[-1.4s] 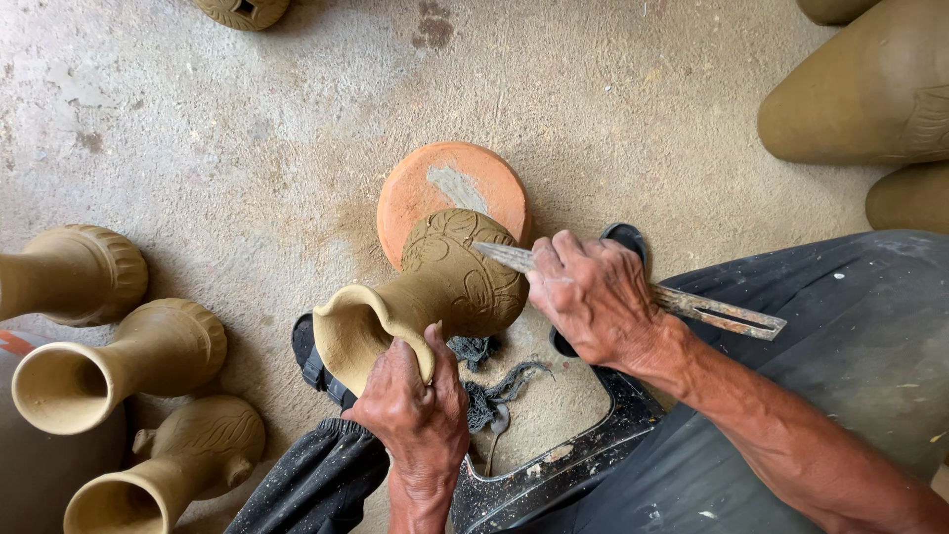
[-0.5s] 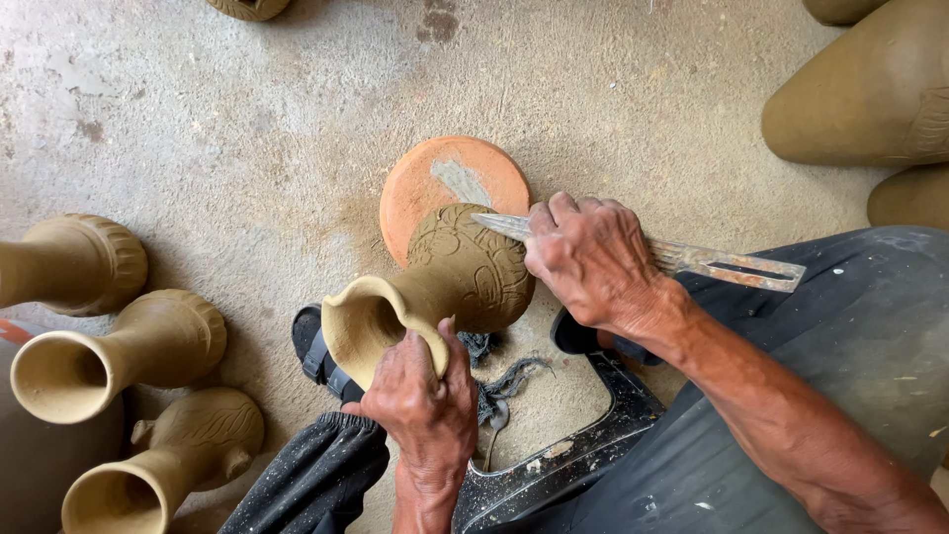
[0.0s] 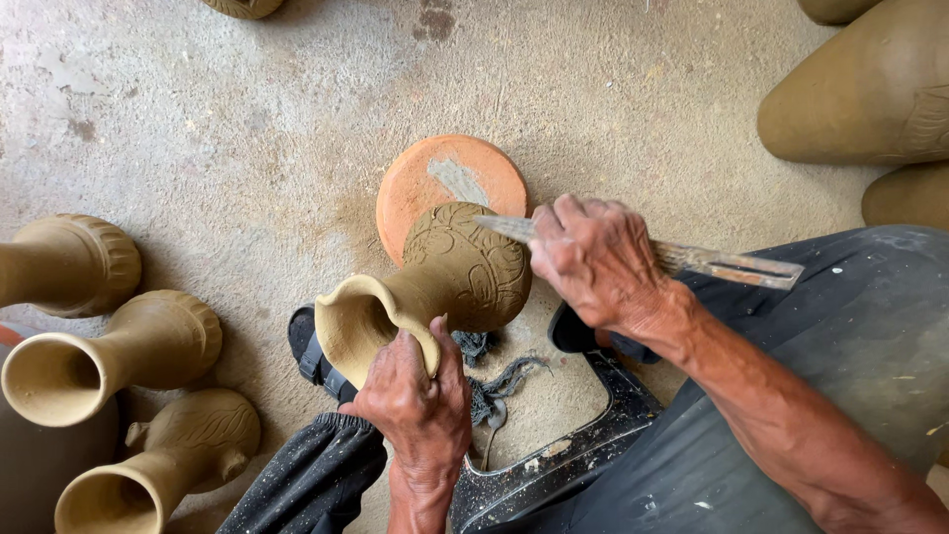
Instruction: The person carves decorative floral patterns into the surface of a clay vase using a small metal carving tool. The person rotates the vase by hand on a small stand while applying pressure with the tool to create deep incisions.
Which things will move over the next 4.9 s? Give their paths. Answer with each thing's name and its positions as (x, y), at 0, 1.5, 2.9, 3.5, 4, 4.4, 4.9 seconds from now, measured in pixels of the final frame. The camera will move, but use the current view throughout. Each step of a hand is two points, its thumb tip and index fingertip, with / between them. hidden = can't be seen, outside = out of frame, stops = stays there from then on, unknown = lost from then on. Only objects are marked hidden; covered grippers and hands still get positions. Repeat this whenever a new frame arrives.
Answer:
carved clay vase with wavy rim: (432, 285) (412, 287) (420, 272) (411, 272) (395, 273) stops
long metal carving knife: (638, 251) (776, 418) (529, 267) (587, 307) (581, 308) (585, 282) (562, 281)
left hand: (439, 321)/(429, 339) (394, 315)/(391, 334) (422, 315)/(416, 319) (390, 308)/(388, 302) (337, 308)/(347, 307) (338, 317)/(346, 317) (329, 326)/(342, 326)
right hand: (532, 262)/(549, 245) (669, 434)/(655, 459) (508, 222)/(515, 232) (541, 262)/(555, 282) (539, 265)/(559, 290) (551, 235)/(549, 249) (510, 258)/(512, 248)

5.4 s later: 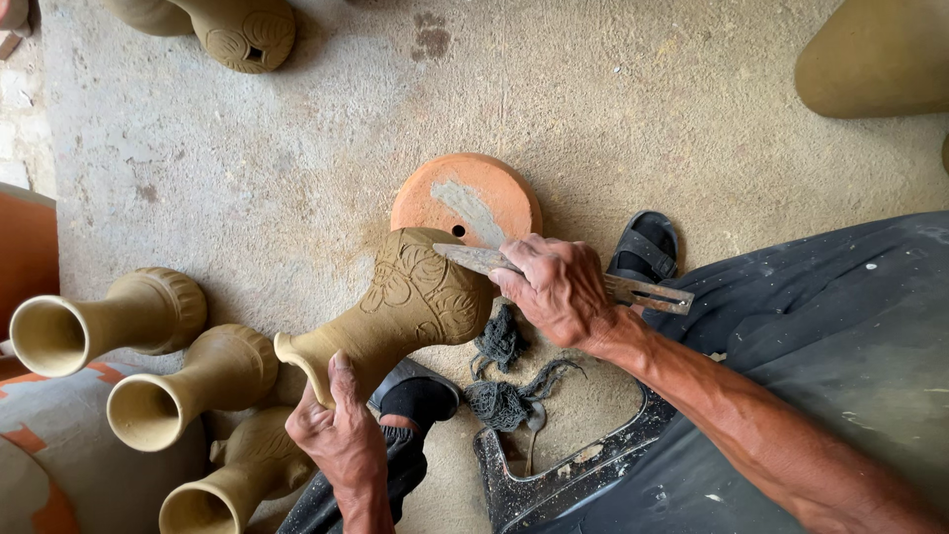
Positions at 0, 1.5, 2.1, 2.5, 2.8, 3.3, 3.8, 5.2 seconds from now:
long metal carving knife: (564, 276) (583, 298) (583, 290) (579, 293) (580, 299) (569, 292) (563, 291) (591, 290)
left hand: (339, 360)/(354, 352) (342, 355)/(356, 346) (339, 358)/(358, 356) (337, 357)/(356, 356) (335, 359)/(350, 352) (334, 365)/(346, 355) (334, 362)/(343, 351) (385, 356)/(395, 351)
right hand: (491, 272)/(505, 262) (503, 301)/(513, 265) (511, 286)/(521, 261) (507, 289)/(517, 262) (510, 298)/(522, 271) (503, 284)/(518, 275) (498, 279)/(513, 270) (499, 299)/(504, 257)

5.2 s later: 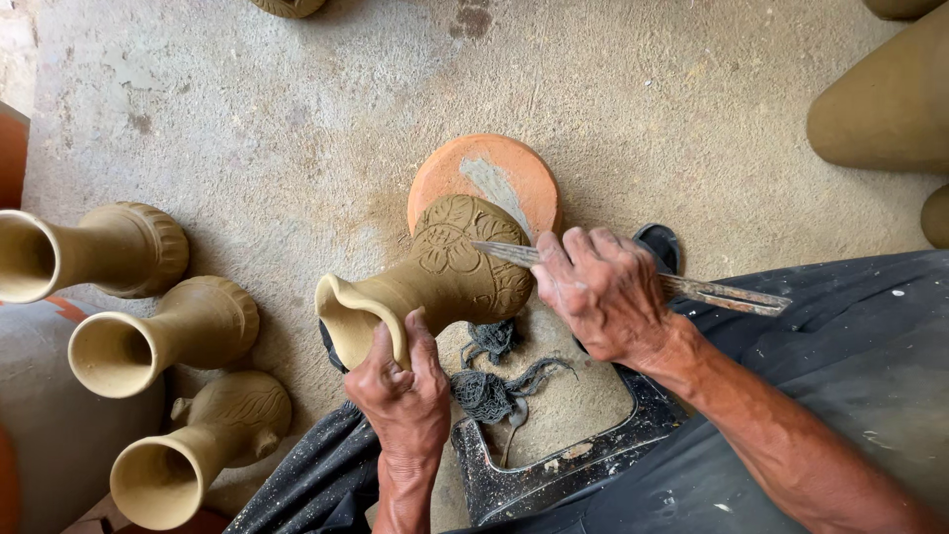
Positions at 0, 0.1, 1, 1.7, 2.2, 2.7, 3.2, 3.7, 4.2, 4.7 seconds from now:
long metal carving knife: (632, 277) (634, 286) (640, 295) (638, 301) (633, 283) (646, 280) (640, 283) (640, 284) (637, 275) (624, 289)
left hand: (412, 316)/(421, 314) (417, 316)/(422, 317) (433, 319)/(436, 318) (437, 322)/(437, 320) (441, 325)/(441, 326) (441, 325)/(441, 320) (440, 325)/(442, 322) (435, 325)/(436, 321) (421, 329)/(424, 324) (402, 328)/(398, 323)
right hand: (537, 275)/(547, 235) (541, 286)/(551, 250) (557, 275)/(573, 255) (552, 283)/(569, 258) (548, 262)/(570, 268) (552, 261)/(574, 255) (552, 272)/(570, 267) (554, 265)/(573, 252) (559, 253)/(577, 255) (551, 255)/(570, 257)

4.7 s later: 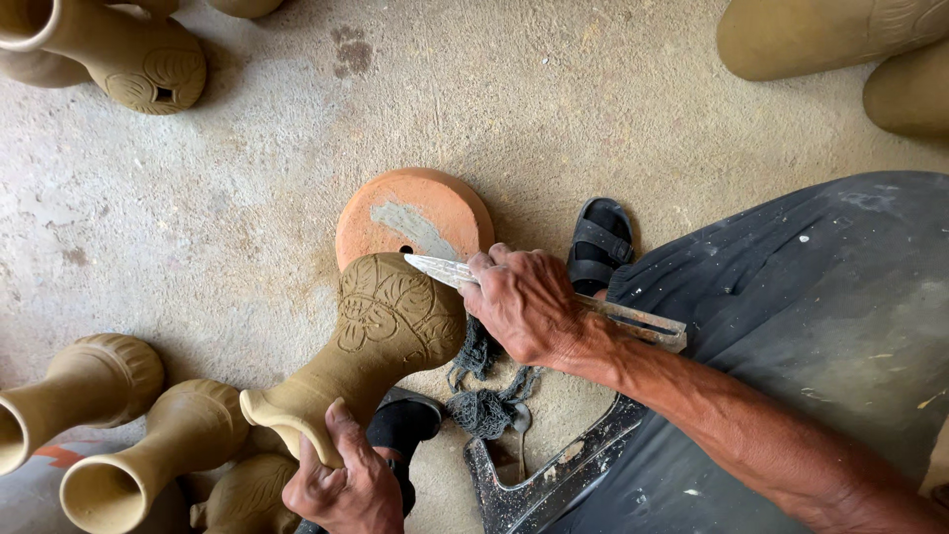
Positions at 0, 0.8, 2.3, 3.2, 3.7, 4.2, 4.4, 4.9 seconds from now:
long metal carving knife: (546, 298) (541, 297) (537, 345) (536, 325) (533, 327) (526, 306) (516, 328) (532, 339)
left hand: (339, 407)/(338, 400) (344, 405)/(347, 402) (346, 398)/(348, 397) (357, 389)/(369, 388) (363, 393)/(367, 398) stops
right hand: (464, 289)/(488, 282) (457, 288)/(478, 284) (464, 350)/(473, 309) (455, 336)/(466, 307) (449, 334)/(464, 308) (447, 331)/(463, 309) (443, 337)/(460, 322) (454, 343)/(467, 322)

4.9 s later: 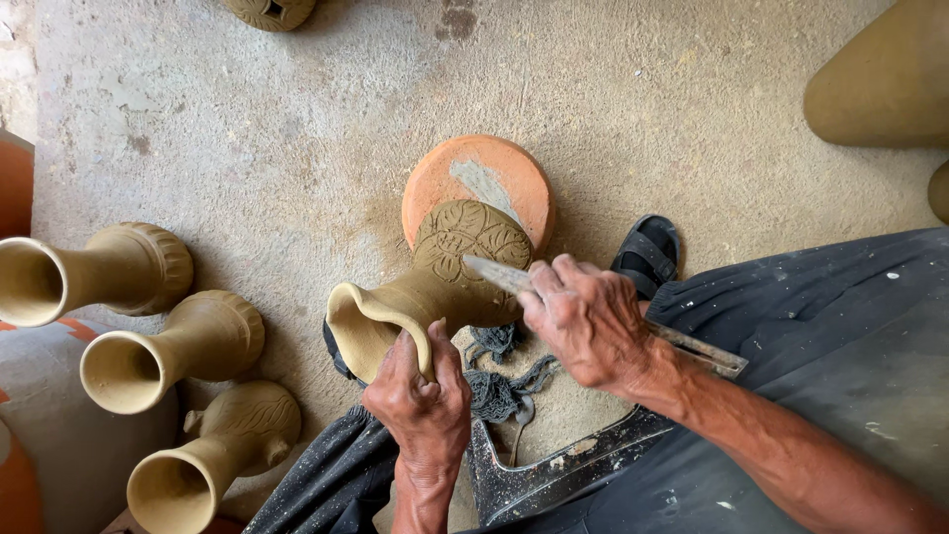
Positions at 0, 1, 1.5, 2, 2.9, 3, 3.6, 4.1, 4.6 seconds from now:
carved clay vase with wavy rim: (433, 283) (437, 283) (441, 286) (438, 286) (437, 282) (437, 283) (438, 285) (439, 278) (415, 244)
long metal carving knife: (603, 313) (601, 289) (605, 273) (590, 279) (584, 298) (587, 292) (616, 287) (585, 287) (540, 245)
left hand: (437, 321)/(436, 328) (449, 329)/(444, 334) (464, 333)/(448, 324) (454, 331)/(441, 325) (439, 328)/(437, 330) (439, 329)/(437, 327) (451, 332)/(438, 322) (442, 326)/(431, 336) (415, 292)/(405, 295)
right hand: (525, 298)/(539, 283) (518, 292)/(530, 283) (514, 288)/(536, 274) (514, 297)/(530, 276) (515, 302)/(530, 290) (518, 302)/(534, 291) (531, 278)/(551, 266) (531, 217)/(554, 238) (520, 206)/(527, 232)

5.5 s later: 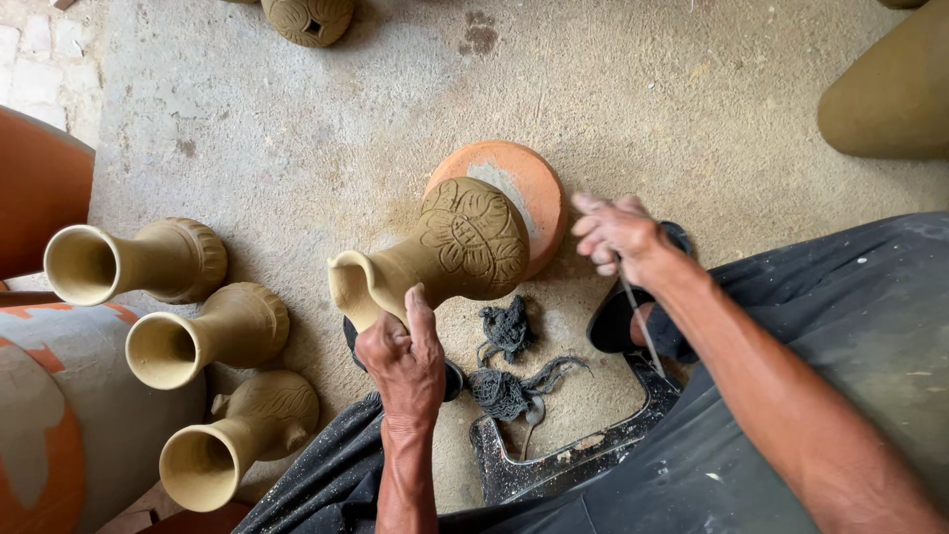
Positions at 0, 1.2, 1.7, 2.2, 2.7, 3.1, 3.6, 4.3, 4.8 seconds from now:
long metal carving knife: (629, 294) (621, 259) (615, 257) (609, 277) (611, 265) (606, 268) (604, 272) (605, 277) (606, 282)
left hand: (410, 288)/(424, 322) (426, 304)/(426, 297) (427, 301)/(426, 296) (424, 300)/(424, 295) (424, 302)/(421, 295) (419, 300)/(417, 289) (414, 297)/(412, 286) stops
right hand: (576, 208)/(571, 236) (551, 260)/(550, 227) (544, 262)/(546, 228) (541, 276)/(544, 246) (531, 270)/(534, 231) (533, 277)/(534, 244) (539, 283)/(537, 251) stops

